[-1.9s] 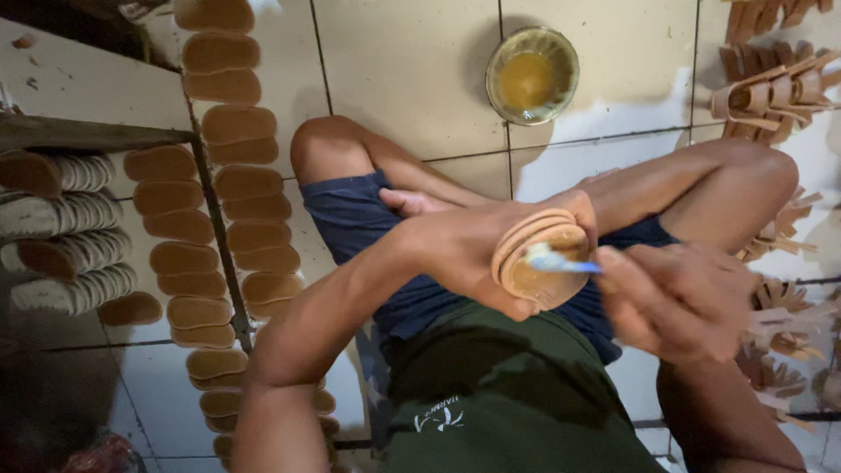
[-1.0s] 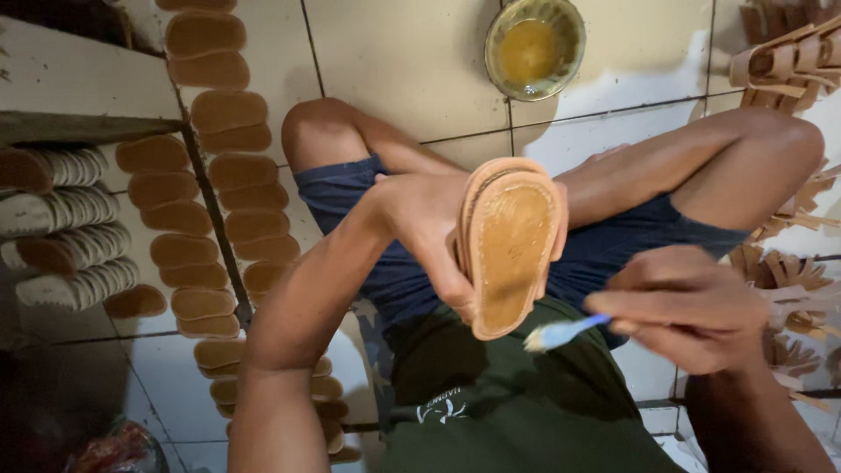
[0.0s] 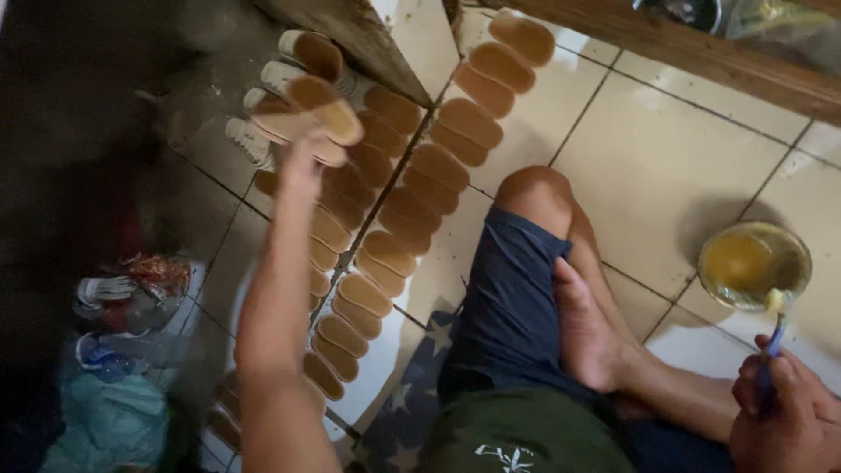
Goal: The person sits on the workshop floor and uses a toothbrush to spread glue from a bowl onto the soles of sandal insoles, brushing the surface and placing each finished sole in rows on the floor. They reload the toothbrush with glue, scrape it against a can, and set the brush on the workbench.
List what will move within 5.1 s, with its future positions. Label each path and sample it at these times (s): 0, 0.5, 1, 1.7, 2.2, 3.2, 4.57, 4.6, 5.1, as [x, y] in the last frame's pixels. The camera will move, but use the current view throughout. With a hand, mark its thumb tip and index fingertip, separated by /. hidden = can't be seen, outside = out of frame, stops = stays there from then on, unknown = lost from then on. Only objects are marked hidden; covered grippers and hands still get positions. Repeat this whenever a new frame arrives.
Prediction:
blue toothbrush: [774, 339] [767, 335] [697, 328] [746, 285] [805, 432] [731, 424] [728, 439] [714, 435] [680, 446]
tan sandal insole: [325, 109] [285, 92] stops
tan sandal insole: [297, 134] [233, 95] [624, 361] [575, 290] [658, 369] [686, 384] [700, 416] [697, 417] [680, 415]
left hand: [322, 130]/[316, 115] [255, 78]/[241, 85] [598, 345]/[657, 393] [583, 334]/[605, 277] [615, 358]/[671, 304] [718, 432]/[754, 339] [676, 452]/[775, 424] [672, 453]/[774, 428] [632, 448]/[734, 440]
right hand: [781, 366]/[765, 351] [779, 367]/[764, 347] [666, 340]/[670, 304] [757, 311]/[757, 303] outside [759, 464]/[789, 453] [750, 464]/[767, 450] [747, 468]/[764, 454] outside/[743, 459]

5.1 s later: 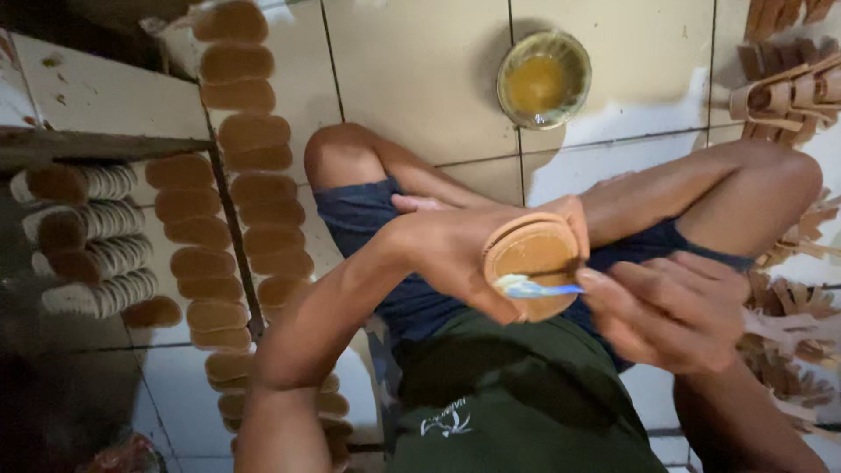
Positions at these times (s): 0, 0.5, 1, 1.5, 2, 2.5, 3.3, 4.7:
blue toothbrush: [552, 290] [548, 307] [542, 332] [552, 305] [573, 343] [627, 128] [586, 121] [568, 222]
tan sandal insole: [535, 267] [521, 273] [516, 265] [527, 271] [489, 244] [130, 257] [78, 300] [78, 300]
tan sandal insole: hidden hidden hidden hidden hidden [146, 297] [91, 369] [533, 253]
left hand: [520, 321]/[581, 255] [488, 345]/[548, 280] [477, 332]/[552, 281] [487, 329]/[559, 277] [471, 297]/[534, 233] [166, 276]/[169, 257] [114, 337]/[103, 340] [491, 298]/[509, 176]
right hand: [602, 281]/[593, 267] [586, 296]/[578, 282] [586, 330]/[572, 311] [595, 307]/[588, 285] [607, 338]/[597, 310] [654, 148]/[632, 148] [607, 138]/[602, 135] [613, 221]/[616, 204]

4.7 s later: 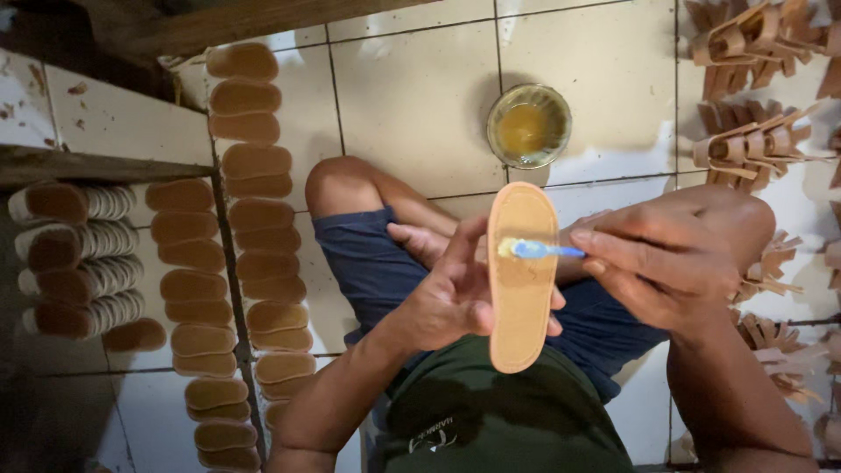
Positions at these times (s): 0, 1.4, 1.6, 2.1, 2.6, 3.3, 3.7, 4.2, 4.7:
blue toothbrush: [552, 250] [540, 278] [527, 309] [570, 271] [540, 302] [550, 335] [695, 293] [598, 187] [538, 160]
tan sandal insole: [520, 277] [513, 261] [531, 263] [535, 273] [539, 270] [529, 280] [486, 222] [216, 261] [141, 368]
left hand: [482, 318]/[499, 207] [513, 262]/[507, 226] [557, 287]/[539, 239] [542, 303]/[560, 244] [530, 323]/[577, 265] [488, 342]/[557, 292] [509, 265]/[494, 180] [253, 267]/[237, 257] [154, 363]/[149, 362]
right hand: [592, 250]/[594, 233] [572, 304]/[567, 278] [566, 299]/[562, 289] [594, 284]/[590, 267] [586, 304]/[581, 287] [585, 328]/[579, 311] [701, 312]/[684, 296] [444, 221]/[423, 212] [419, 225]/[403, 225]

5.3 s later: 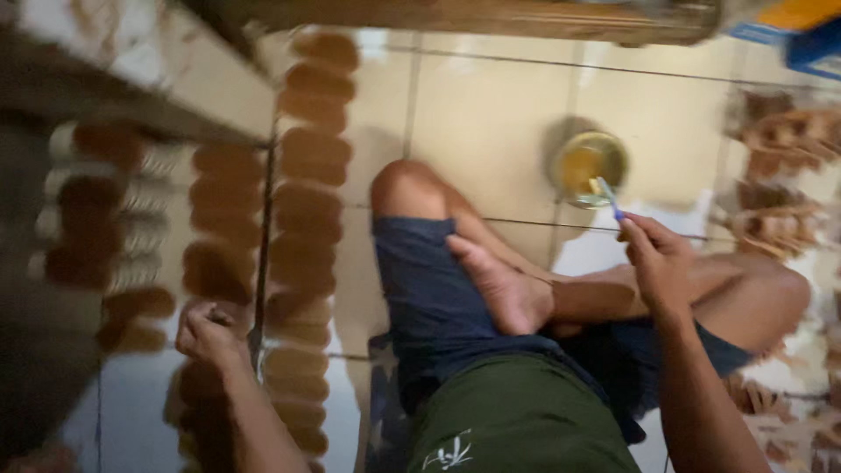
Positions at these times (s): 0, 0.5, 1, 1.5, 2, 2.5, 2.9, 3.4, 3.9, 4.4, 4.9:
blue toothbrush: [614, 205] [631, 211] [611, 214] [611, 218] [617, 228] [560, 227] [552, 218] [631, 181] [588, 152] [579, 160] [656, 164]
round metal lid: hidden outside outside outside [457, 35] [494, 143] [538, 222] [615, 200] [580, 170] [575, 175] [575, 179]
left hand: [201, 302]/[207, 307] [381, 143]/[380, 142] [437, 93]/[435, 101] [450, 71]/[434, 33] [451, 74]/[444, 69] [469, 151]/[462, 151] [501, 240]/[499, 232] [512, 197]/[512, 209] [541, 165]/[541, 157] [540, 178]/[542, 170] [539, 171]/[539, 168]
right hand: [631, 225]/[623, 221] [638, 232]/[640, 222] [612, 232]/[621, 219] [617, 235]/[622, 223] [606, 238]/[616, 229] [543, 239]/[547, 225] [533, 233]/[543, 204] [583, 225]/[642, 178] [564, 199]/[605, 141] [555, 201]/[598, 144] [631, 162]/[638, 158]

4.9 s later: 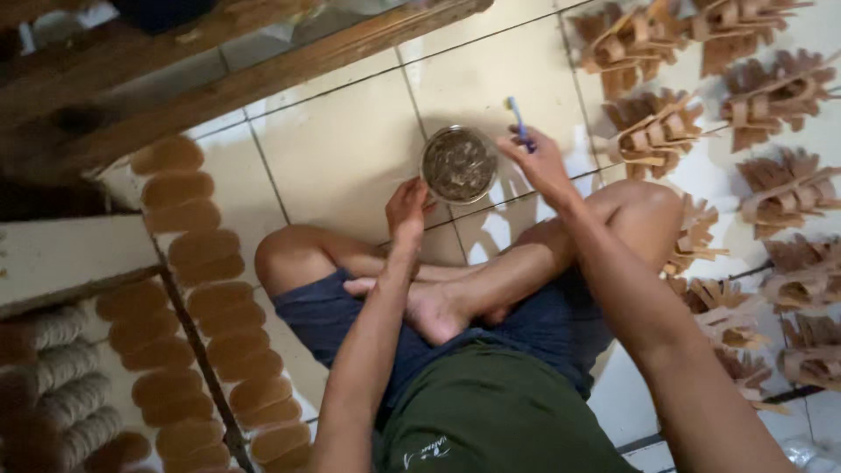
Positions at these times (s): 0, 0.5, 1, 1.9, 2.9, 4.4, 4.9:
blue toothbrush: [519, 124] [487, 128] [515, 130] [481, 161] [475, 160] outside outside
left hand: [422, 172]/[425, 167] [426, 178]/[426, 174] [425, 174]/[429, 170] [160, 70]/[179, 60] [249, 171]/[240, 162] outside outside
right hand: [492, 134]/[506, 121] [453, 152]/[468, 144] [488, 128]/[490, 122] [475, 171]/[474, 164] [469, 166]/[467, 162] outside outside

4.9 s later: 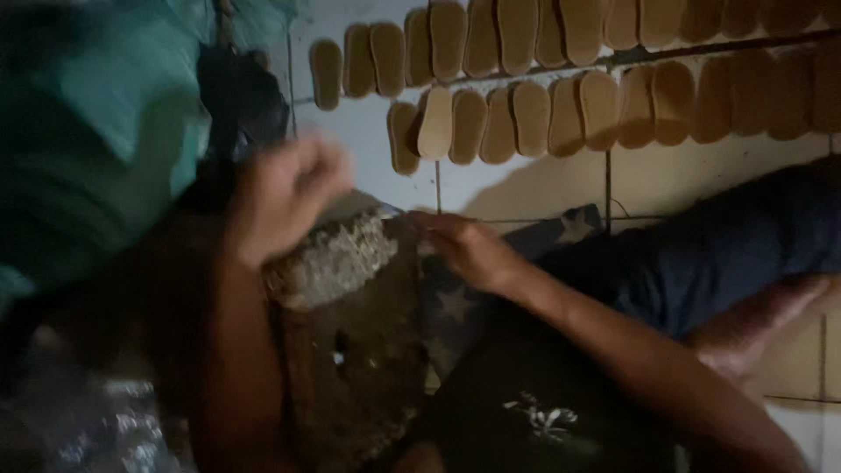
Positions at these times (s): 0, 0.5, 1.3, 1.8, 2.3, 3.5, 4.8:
blue toothbrush: [405, 217] hidden hidden hidden [421, 230] hidden [391, 245]
left hand: [347, 168]/[348, 172] [336, 197]/[317, 210] [346, 189]/[325, 192] [344, 195]/[327, 199] [350, 198]/[334, 195] [348, 202]/[341, 183] [337, 186]/[327, 162]
right hand: [431, 245]/[404, 215] [430, 258]/[409, 235] [427, 278]/[410, 260] [442, 266]/[426, 239] [437, 280]/[440, 277] [449, 279]/[452, 282] [431, 304]/[406, 251]

